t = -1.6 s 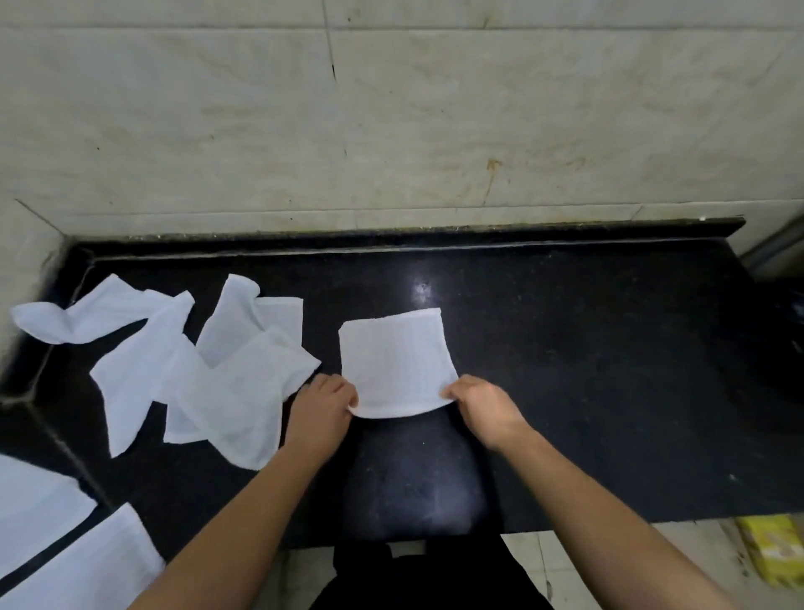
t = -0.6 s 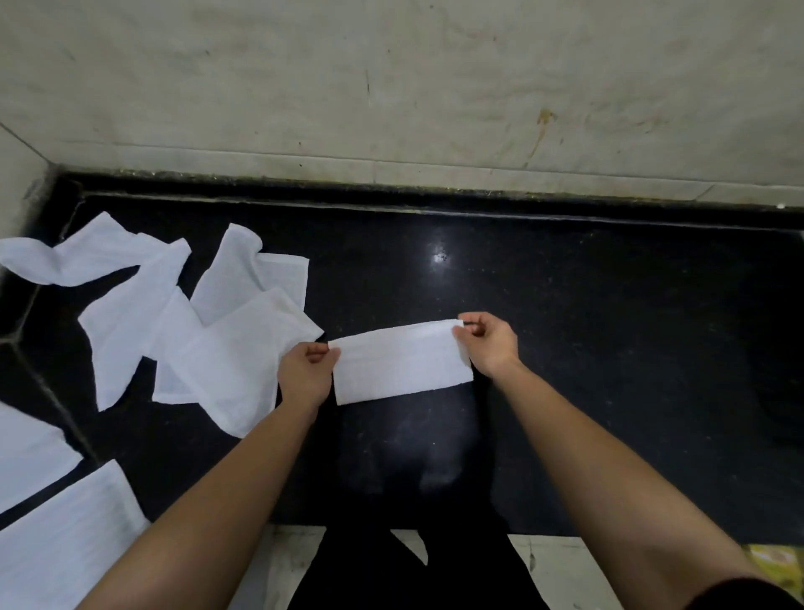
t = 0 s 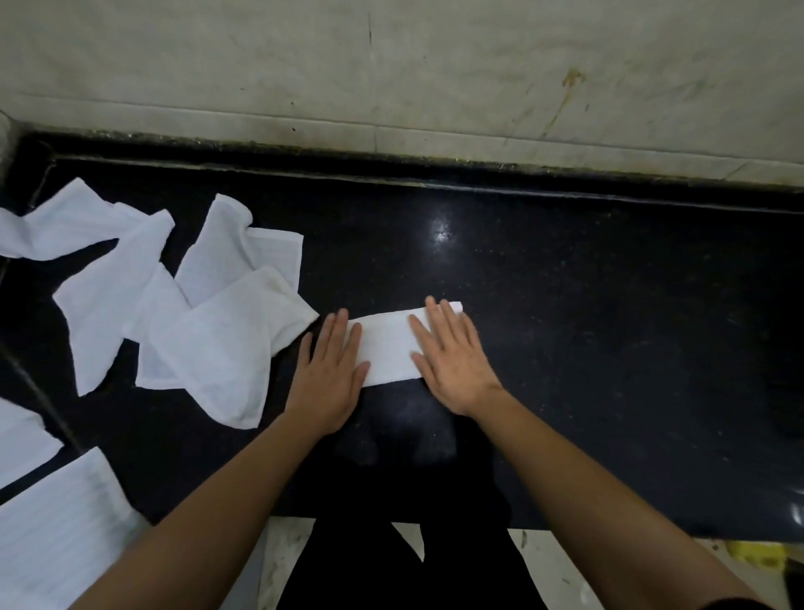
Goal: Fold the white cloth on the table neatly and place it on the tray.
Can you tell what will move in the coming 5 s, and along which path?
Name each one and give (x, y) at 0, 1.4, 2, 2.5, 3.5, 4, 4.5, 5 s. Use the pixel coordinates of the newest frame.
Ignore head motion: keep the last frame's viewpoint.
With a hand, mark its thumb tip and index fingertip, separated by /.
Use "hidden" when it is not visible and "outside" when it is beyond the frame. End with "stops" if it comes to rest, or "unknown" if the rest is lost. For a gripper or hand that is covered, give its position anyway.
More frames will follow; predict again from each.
white square cloth: (393, 346) (413, 373) (369, 384) (355, 386) (367, 387) (375, 373) (423, 400) outside
left hand: (363, 359)/(350, 325) (420, 400)/(407, 344) (322, 384)/(331, 371) (310, 377)/(313, 365) (347, 385)/(340, 354) (349, 359)/(341, 308) (418, 380)/(420, 380) (728, 545)/(730, 505)
right hand: (416, 350)/(419, 313) (462, 371)/(466, 371) (373, 367)/(374, 353) (361, 383)/(354, 367) (401, 395)/(410, 387) (400, 362)/(394, 359) (471, 395)/(465, 384) outside

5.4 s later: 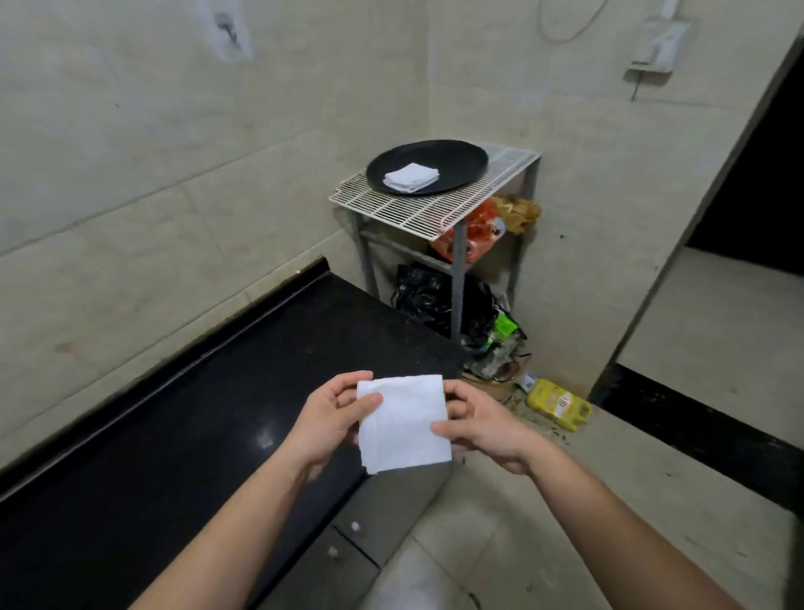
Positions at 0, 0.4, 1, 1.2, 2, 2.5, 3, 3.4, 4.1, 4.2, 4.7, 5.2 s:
white square cloth: (403, 423) (467, 348) (455, 198) (450, 177) (420, 158) (421, 159) (425, 151) (425, 151) hidden hidden hidden hidden
left hand: (379, 399)/(374, 377) (446, 352)/(433, 311) (430, 202)/(415, 178) (430, 188)/(412, 170) (405, 177)/(387, 170) (411, 176)/(405, 174) (401, 163)/(389, 160) (335, 196)/(297, 189) (227, 499)/(124, 551) (214, 577)/outside outside outside
right hand: (432, 429)/(426, 396) (489, 359)/(483, 331) (471, 206)/(469, 187) (465, 184)/(461, 168) (431, 159)/(421, 154) (440, 166)/(429, 167) (430, 152)/(424, 142) (360, 182)/(342, 157) (242, 383)/(194, 344) (220, 449)/(161, 412) outside outside

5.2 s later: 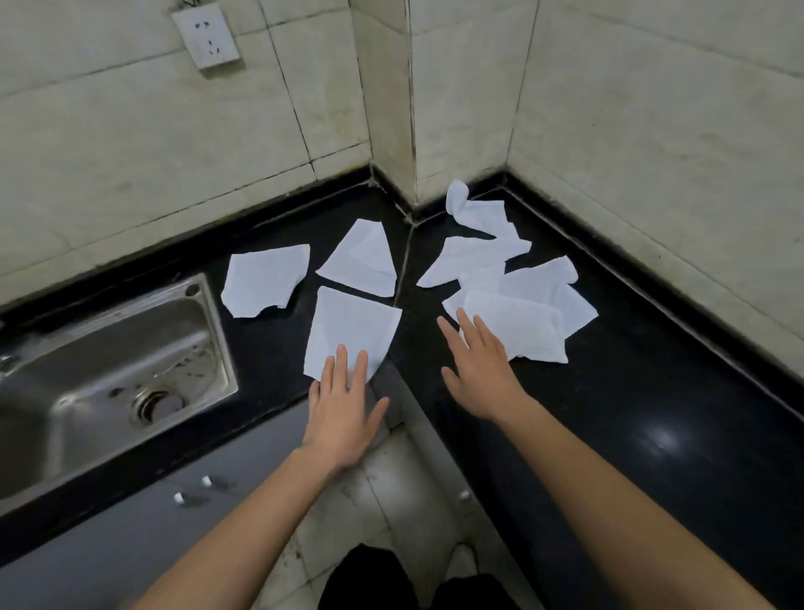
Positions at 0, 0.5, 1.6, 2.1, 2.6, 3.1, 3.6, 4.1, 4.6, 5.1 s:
white square cloth: (352, 333) (349, 326) (555, 336) (739, 399) (565, 475) (585, 458) (588, 456) (584, 447) (584, 446) (574, 453)
left hand: (385, 392)/(359, 347) (360, 366)/(350, 337) (500, 328)/(511, 313) (658, 328)/(675, 331) (477, 461)/(482, 460) (539, 415)/(538, 409) (561, 389)/(555, 386) (565, 423)/(578, 407) (567, 423)/(583, 402) (542, 435)/(547, 413)
right hand: (445, 362)/(447, 313) (385, 318)/(395, 306) (651, 342)/(653, 341) outside (571, 589)/(571, 566) (641, 525)/(650, 516) (675, 493)/(676, 489) (594, 446)/(623, 434) (597, 462)/(640, 462) (620, 503)/(647, 516)

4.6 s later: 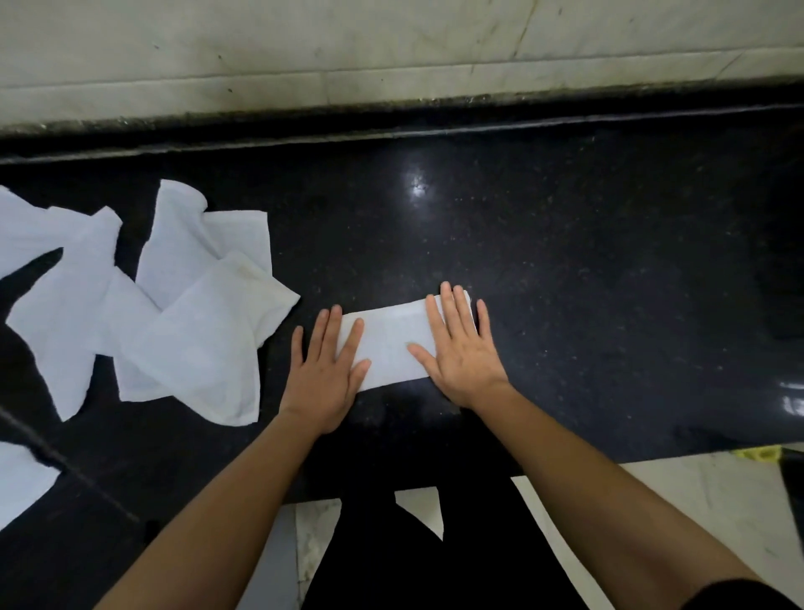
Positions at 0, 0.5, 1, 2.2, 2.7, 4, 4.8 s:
white square cloth: (393, 343) (395, 357) (387, 384) (407, 396) (407, 396) (402, 365) (408, 405)
left hand: (364, 358)/(353, 315) (362, 388)/(344, 354) (362, 358)/(330, 297) (389, 473)/(384, 467) (387, 440)/(380, 437) (387, 392)/(374, 331) (371, 404)/(352, 376)
right hand: (413, 344)/(432, 298) (454, 353)/(473, 332) (428, 352)/(433, 347) (444, 466)/(448, 453) (446, 438)/(450, 430) (414, 386)/(418, 325) (445, 396)/(447, 389)

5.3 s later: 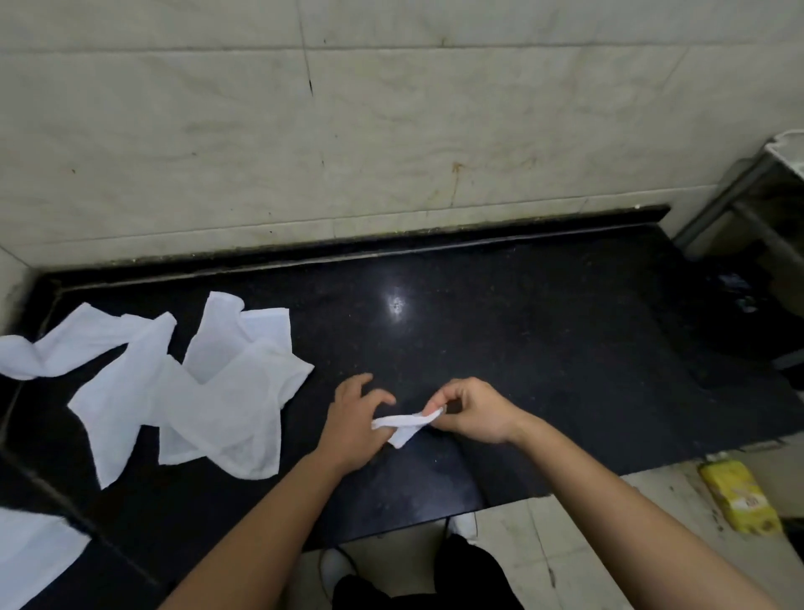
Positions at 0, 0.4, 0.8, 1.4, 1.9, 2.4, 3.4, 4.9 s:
white square cloth: (407, 425) (437, 402) (612, 417) outside outside outside outside hidden
left hand: (391, 427)/(393, 399) (427, 389)/(433, 381) (618, 384)/(623, 388) outside outside outside outside (797, 382)/(744, 372)
right hand: (430, 421)/(424, 418) (478, 397)/(472, 377) (642, 422)/(627, 401) outside outside outside outside (795, 308)/(780, 240)

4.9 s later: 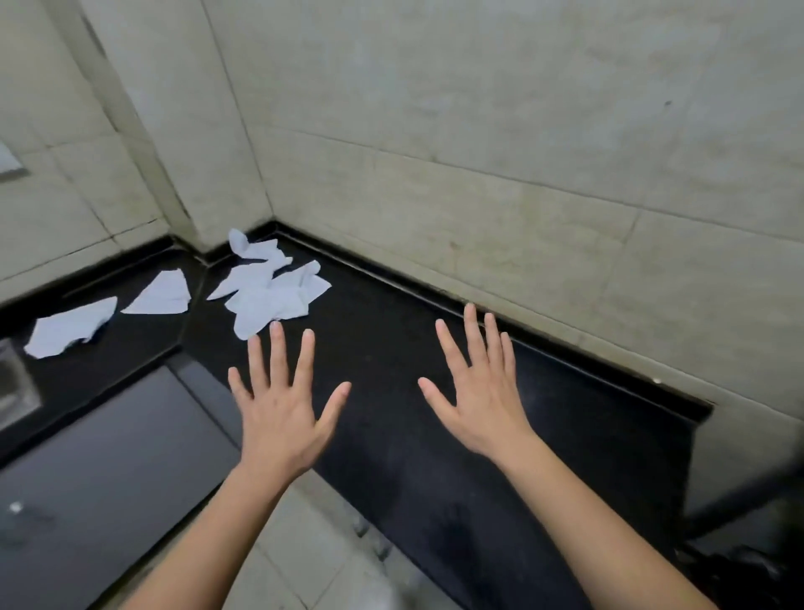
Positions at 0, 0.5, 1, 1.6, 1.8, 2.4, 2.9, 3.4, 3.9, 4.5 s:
white square cloth: (69, 327) (69, 327) (69, 327) (69, 327) (69, 327) (51, 325) (64, 297) (60, 288) (91, 364) (91, 360)
left hand: (341, 386)/(304, 338) (126, 371)/(95, 335) (89, 351)/(68, 332) (41, 358)/(36, 342) (37, 371)/(44, 351) (35, 363)/(31, 357) outside outside (41, 424)/(41, 413) (30, 374)/(29, 372)
right hand: (425, 378)/(445, 322) (215, 362)/(228, 308) (167, 335)/(177, 302) (99, 332)/(95, 315) (86, 340)/(76, 330) (56, 317)/(54, 317) (72, 255)/(65, 256) (80, 264)/(78, 264) (132, 354)/(136, 360) (115, 329)/(116, 326)

